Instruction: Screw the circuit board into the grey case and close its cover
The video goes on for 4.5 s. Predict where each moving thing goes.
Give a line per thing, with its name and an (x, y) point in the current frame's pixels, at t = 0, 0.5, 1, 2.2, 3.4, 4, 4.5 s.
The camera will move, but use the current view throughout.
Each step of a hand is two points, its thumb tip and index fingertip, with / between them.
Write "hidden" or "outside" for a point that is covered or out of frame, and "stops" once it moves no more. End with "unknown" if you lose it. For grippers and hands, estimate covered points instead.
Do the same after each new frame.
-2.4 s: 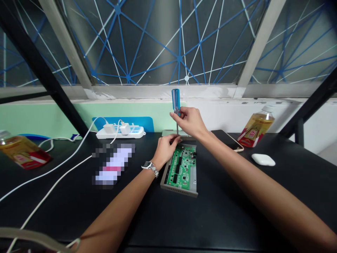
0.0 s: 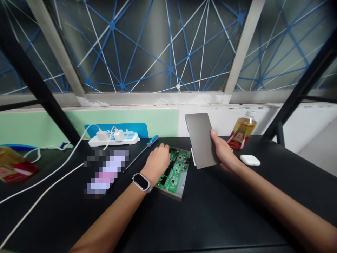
grey case with green circuit board: (173, 172) (173, 170) (183, 156) (185, 155) (187, 157) stops
grey metal cover: hidden (201, 142) hidden (193, 152) (192, 154) stops
left hand: (168, 153)/(167, 153) (169, 152)/(165, 156) (174, 142)/(168, 143) (176, 140)/(169, 141) (181, 142)/(171, 141) stops

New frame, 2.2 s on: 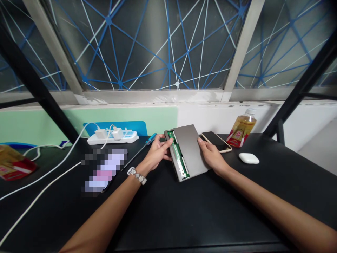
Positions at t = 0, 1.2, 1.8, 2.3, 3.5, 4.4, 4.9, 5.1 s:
grey case with green circuit board: (183, 154) (185, 155) (185, 155) (186, 156) (190, 156) (183, 157) (184, 170) (183, 173)
grey metal cover: (191, 150) (190, 153) (190, 153) (190, 154) (191, 155) (183, 160) (185, 174) (184, 176)
left hand: (175, 139)/(168, 140) (179, 141)/(169, 139) (179, 142)/(170, 139) (179, 142)/(171, 139) (183, 143)/(177, 137) (172, 135)/(183, 145) (175, 156)/(182, 151) unknown
right hand: (199, 139)/(198, 150) (196, 141)/(197, 151) (193, 144)/(187, 144) (193, 145)/(190, 151) (192, 147)/(195, 154) (200, 160)/(194, 162) (198, 184)/(184, 141) (195, 191)/(178, 151)

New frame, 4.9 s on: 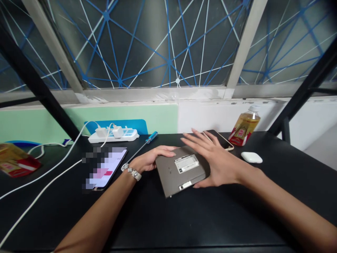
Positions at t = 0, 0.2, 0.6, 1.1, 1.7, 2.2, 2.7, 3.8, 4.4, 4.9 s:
blue-handled screwdriver: (145, 143) (145, 143) (145, 143) (144, 146) (196, 145) (179, 157) (189, 152) (216, 138) (226, 126) (221, 117)
grey case with green circuit board: (182, 170) (181, 173) (177, 166) (177, 165) (177, 165) (177, 165) (177, 165) (177, 165) (177, 165) (188, 159)
grey metal cover: (183, 174) (181, 176) (177, 169) (177, 168) (177, 168) (177, 168) (177, 168) (177, 168) (177, 168) (188, 162)
right hand: (197, 184)/(183, 140) (194, 190)/(178, 150) (190, 183)/(179, 148) (187, 179)/(179, 147) (192, 141)/(186, 140) (181, 150)/(179, 156) (191, 145)/(187, 150) (213, 131)/(210, 137) (206, 133)/(203, 132) (210, 130)/(204, 132)

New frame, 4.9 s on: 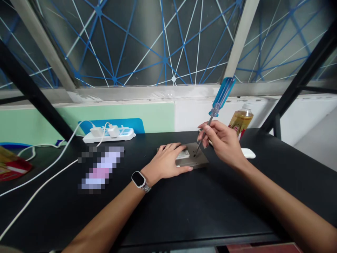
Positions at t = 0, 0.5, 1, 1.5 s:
blue-handled screwdriver: (214, 114) (208, 116) (204, 118) (196, 119)
grey case with green circuit board: (184, 156) (176, 154) (175, 157) (174, 157)
grey metal cover: (184, 159) (176, 156) (175, 160) (174, 160)
left hand: (192, 170)/(187, 148) (190, 160)/(177, 145) (194, 154)/(190, 145) (197, 146)/(199, 148)
right hand: (204, 128)/(199, 130) (201, 128)/(196, 131) (196, 130)/(196, 133) (193, 135)/(194, 133)

